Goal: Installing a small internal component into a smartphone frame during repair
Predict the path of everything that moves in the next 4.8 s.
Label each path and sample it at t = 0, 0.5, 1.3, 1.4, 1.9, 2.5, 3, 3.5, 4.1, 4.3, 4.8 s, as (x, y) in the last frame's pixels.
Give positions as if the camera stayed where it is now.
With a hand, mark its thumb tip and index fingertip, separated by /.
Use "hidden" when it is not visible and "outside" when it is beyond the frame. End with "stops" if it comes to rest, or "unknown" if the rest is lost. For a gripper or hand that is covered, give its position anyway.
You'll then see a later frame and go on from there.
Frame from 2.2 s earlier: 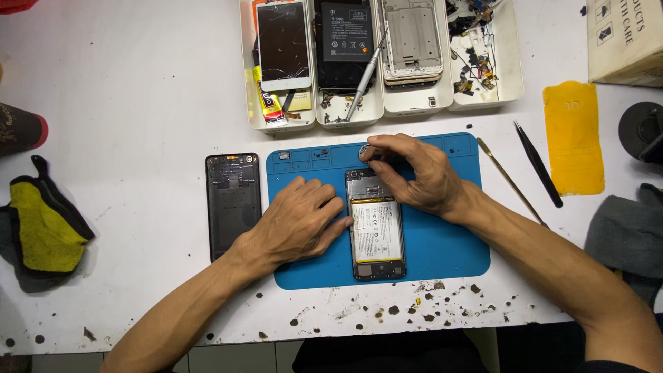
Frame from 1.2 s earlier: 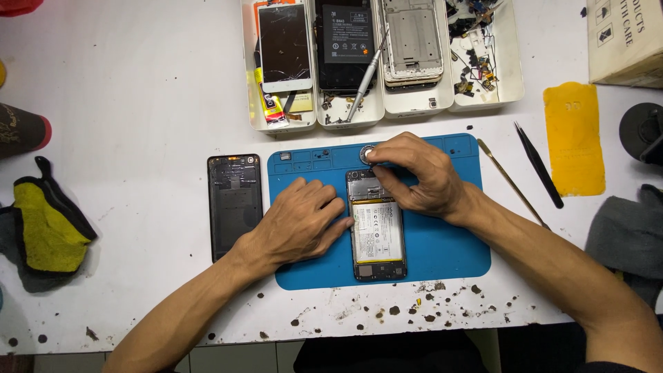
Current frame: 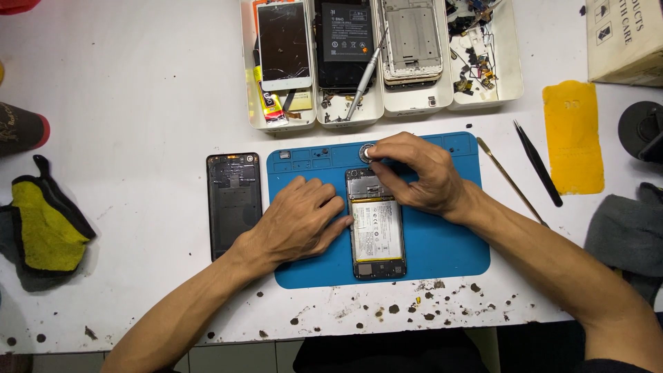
black precision screwdriver: (394, 164) (394, 161) (394, 162) (394, 162) (395, 162) (395, 162) (402, 141) (413, 136) (401, 150) (397, 151) (411, 152)
left hand: (353, 218)/(333, 214) (353, 218)/(334, 214) (353, 218)/(333, 214) (353, 217)/(333, 215) (352, 218)/(334, 214) (353, 217)/(334, 213) (353, 218)/(334, 214) (371, 201)/(374, 163) stops
right hand: (372, 162)/(366, 149) (376, 159)/(370, 144) (374, 159)/(367, 146) (375, 160)/(368, 147) (375, 160)/(368, 148) (375, 160)/(367, 148) (391, 144)/(396, 132) (404, 139)/(407, 127) (398, 148)/(392, 145) (395, 148)/(391, 147) (402, 150)/(403, 148)

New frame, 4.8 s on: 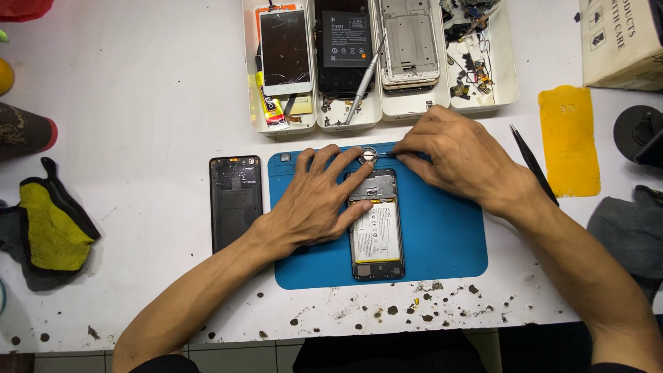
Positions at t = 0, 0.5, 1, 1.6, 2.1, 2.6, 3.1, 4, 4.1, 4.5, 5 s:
black precision screwdriver: (408, 154) (416, 156) (394, 158) (404, 159) (416, 173) (401, 151) (391, 156) (389, 165) stops
left hand: (370, 203)/(372, 165) (368, 200)/(372, 165) (366, 197)/(373, 164) (365, 197)/(372, 164) (368, 201)/(372, 165) (349, 222)/(332, 213) (356, 226)/(333, 223) stops
right hand: (400, 153)/(400, 151) (409, 153)/(405, 151) (395, 154)/(394, 155) (403, 156)/(405, 157) (416, 178)/(401, 170) (383, 146)/(378, 134) (373, 153)/(371, 144) (367, 165)/(362, 157) (367, 166)/(361, 160) (369, 163)/(363, 156) (369, 163)/(363, 154)

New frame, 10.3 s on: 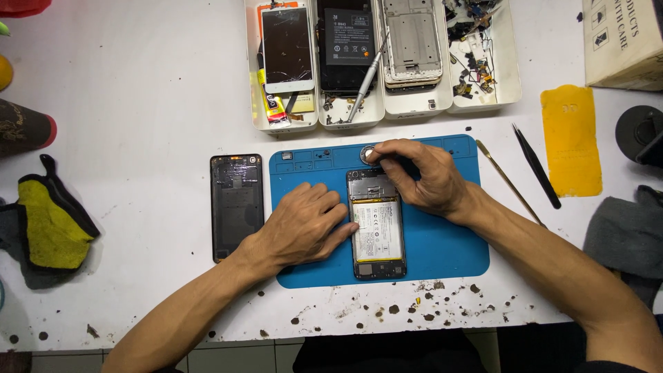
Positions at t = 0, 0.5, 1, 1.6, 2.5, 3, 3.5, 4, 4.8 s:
black precision screwdriver: (397, 160) (396, 162) (396, 162) (395, 163) (407, 142) (401, 150) (396, 157) (393, 157) (394, 150)
left hand: (358, 224)/(335, 222) (358, 224)/(335, 222) (359, 225)/(335, 223) (359, 224)/(335, 223) (357, 206)/(357, 181) (367, 193)/(368, 163) stops
right hand: (382, 159)/(375, 146) (380, 161)/(373, 150) (379, 162)/(372, 150) (380, 162)/(371, 150) (394, 148)/(396, 134) (393, 152)/(386, 145) (382, 156)/(376, 153) (393, 156)/(387, 156) (398, 150)/(387, 152)

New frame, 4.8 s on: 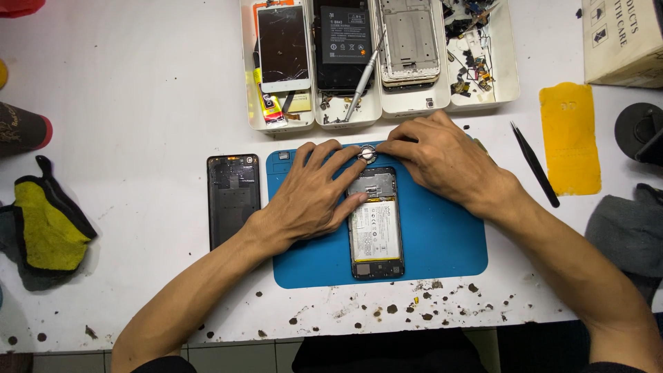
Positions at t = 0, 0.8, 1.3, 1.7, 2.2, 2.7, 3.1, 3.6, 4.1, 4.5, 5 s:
left hand: (365, 194)/(366, 163) (365, 195)/(365, 163) (366, 195)/(365, 163) (365, 195)/(365, 163) (360, 187)/(364, 164) (354, 185)/(355, 165) (346, 217)/(324, 216) (343, 213)/(322, 218) stops
right hand: (395, 150)/(384, 152) (395, 154)/(387, 156) (395, 152)/(393, 154) (390, 155)/(382, 157) (401, 151)/(386, 142) (382, 151)/(376, 140) (377, 151)/(377, 143) (374, 152)/(373, 144) (369, 162)/(365, 154) stops

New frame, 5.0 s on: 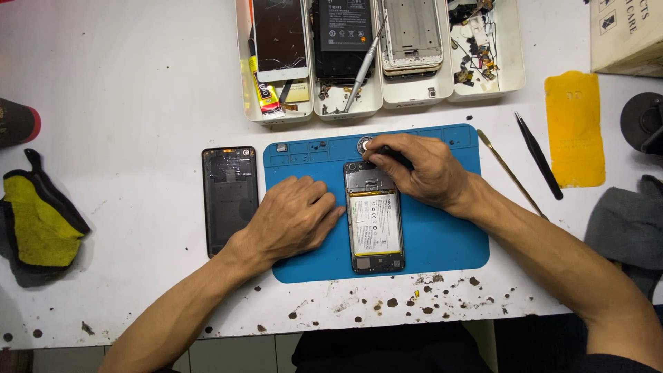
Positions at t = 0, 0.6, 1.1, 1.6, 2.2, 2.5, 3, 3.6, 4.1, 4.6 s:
black precision screwdriver: (390, 153) (388, 159) (388, 152) (391, 153) (401, 119) (384, 137) (378, 146) (373, 147) (370, 151) (368, 155)
left hand: (343, 207)/(323, 211) (342, 207)/(323, 211) (342, 206)/(323, 210) (342, 207)/(328, 206) (340, 205)/(354, 186) stops
right hand: (373, 155)/(368, 144) (366, 159)/(363, 152) (371, 154)/(364, 143) (371, 154)/(367, 145) (388, 117)/(385, 114) (361, 138)/(358, 135) (354, 143)/(352, 139) (351, 146)/(350, 143) (348, 149)/(346, 147) (348, 154)/(343, 150)

